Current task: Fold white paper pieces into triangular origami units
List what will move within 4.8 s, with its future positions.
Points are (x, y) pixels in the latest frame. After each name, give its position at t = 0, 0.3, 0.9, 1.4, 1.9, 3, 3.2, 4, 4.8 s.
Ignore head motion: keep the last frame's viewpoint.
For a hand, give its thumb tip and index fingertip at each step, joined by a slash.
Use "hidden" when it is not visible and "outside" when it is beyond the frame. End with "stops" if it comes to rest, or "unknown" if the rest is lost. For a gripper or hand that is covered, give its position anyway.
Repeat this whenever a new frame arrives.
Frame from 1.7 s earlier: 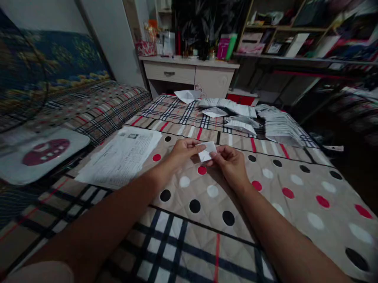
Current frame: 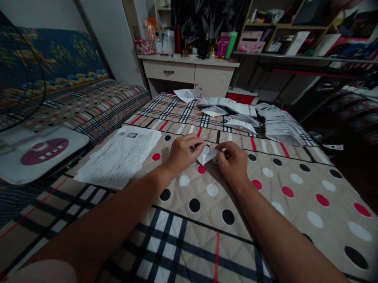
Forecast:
white folded paper boat: (207, 155) (204, 152) (206, 151) (207, 154) (205, 153) (208, 147) (205, 145) (227, 128) (246, 120)
left hand: (205, 144)/(206, 145) (193, 145)/(203, 145) (202, 157)/(195, 155) (204, 156)/(205, 148) (198, 150)/(200, 149) (195, 146)/(198, 142) (194, 143)/(196, 142) (199, 139)/(198, 143) (197, 140)/(199, 143)
right hand: (220, 153)/(215, 150) (218, 155)/(210, 155) (213, 156)/(216, 155) (207, 158)/(208, 156) (215, 153)/(216, 154) (223, 152)/(219, 145) (217, 155)/(211, 153) (219, 152)/(219, 136) (232, 138)/(243, 126)

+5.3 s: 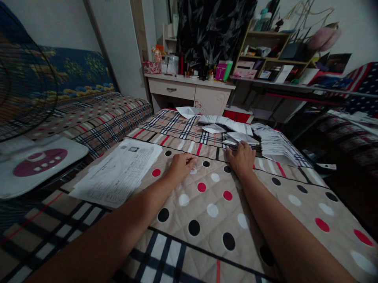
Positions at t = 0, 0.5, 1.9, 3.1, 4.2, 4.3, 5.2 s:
white printed paper sheet with photo: (120, 171) (120, 171) (122, 169) (130, 174) (210, 160) (208, 162) (209, 164)
left hand: (196, 160)/(199, 161) (196, 161)/(199, 161) (115, 217)/(128, 177) (138, 207)/(139, 208) (188, 178)/(200, 161) (194, 177)/(198, 168) (204, 180)/(209, 172)
right hand: (229, 148)/(236, 142) (227, 148)/(235, 143) (209, 170)/(212, 163) (200, 179)/(202, 163) (226, 165)/(223, 162) (221, 167)/(219, 169) (224, 169)/(228, 159)

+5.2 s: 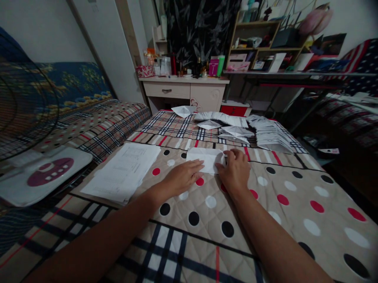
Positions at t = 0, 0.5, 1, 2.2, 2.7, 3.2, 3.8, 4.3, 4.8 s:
left hand: (201, 174)/(206, 167) (195, 158)/(193, 147) (186, 155)/(189, 147) (195, 160)/(200, 142) (193, 163)/(203, 165) (204, 172)/(203, 165) (206, 172)/(213, 170) (190, 160)/(196, 160) (199, 163)/(199, 162)
right hand: (221, 162)/(223, 153) (215, 161)/(216, 151) (211, 175)/(206, 159) (225, 158)/(220, 156) (217, 166)/(210, 158) (209, 164)/(206, 165) (214, 164)/(218, 155) (223, 170)/(216, 157) (214, 162)/(212, 160)

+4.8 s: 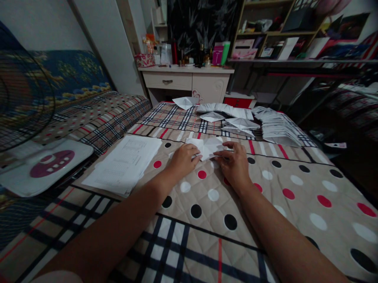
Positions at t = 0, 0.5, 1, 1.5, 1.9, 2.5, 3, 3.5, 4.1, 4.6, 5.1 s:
left hand: (201, 156)/(202, 155) (199, 157)/(204, 157) (197, 158)/(202, 156) (203, 160)/(202, 158) (205, 156)/(210, 138) (206, 155)/(204, 154) (203, 154)/(203, 135) (194, 146)/(197, 149) (199, 155)/(198, 156) (193, 152)/(188, 154) (200, 163)/(212, 163)
right hand: (217, 155)/(215, 153) (214, 156)/(213, 148) (186, 177)/(196, 147) (214, 154)/(220, 144) (212, 155)/(218, 146) (216, 154)/(220, 149) (214, 157)/(216, 151) (224, 155)/(221, 156) (217, 153)/(216, 155) (220, 153)/(225, 157) (217, 159)/(209, 155)

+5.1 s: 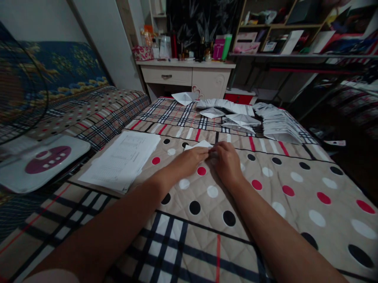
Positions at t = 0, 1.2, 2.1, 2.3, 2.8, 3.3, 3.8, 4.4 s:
white printed paper sheet with photo: (203, 145) (205, 146) (198, 163) (197, 164) (202, 162) (211, 153) (207, 149) (206, 155)
left hand: (200, 159)/(212, 159) (192, 151)/(195, 151) (197, 139)/(195, 142) (197, 140)/(195, 141) (199, 145)/(204, 134) (201, 151)/(207, 152) (206, 153)/(200, 156) (206, 155)/(205, 143)
right hand: (217, 156)/(209, 152) (221, 155)/(212, 150) (202, 156)/(202, 168) (202, 157)/(202, 169) (203, 158)/(205, 163) (217, 151)/(219, 158) (222, 144)/(220, 155) (210, 151)/(210, 154)

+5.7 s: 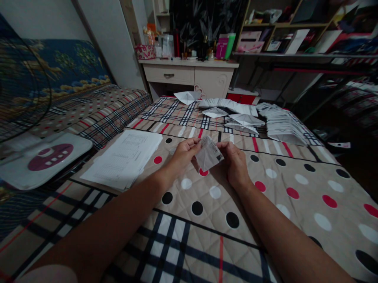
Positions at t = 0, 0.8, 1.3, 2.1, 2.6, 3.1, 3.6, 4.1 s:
white printed paper sheet with photo: (208, 153) (208, 157) (212, 160) (210, 158) (210, 163) (212, 163) (207, 165) (210, 166)
left hand: (207, 144)/(205, 144) (205, 141)/(212, 148) (211, 162)/(212, 145) (209, 148)/(209, 143) (211, 148)/(214, 148) (212, 152)/(213, 141) (213, 157)/(208, 149) (211, 151)/(206, 162)
right hand: (226, 143)/(215, 148) (214, 154)/(211, 149) (217, 150)/(214, 151) (215, 148)/(214, 154) (211, 151)/(212, 156) (209, 151)/(211, 156) (210, 150)/(211, 160) (211, 150)/(214, 153)

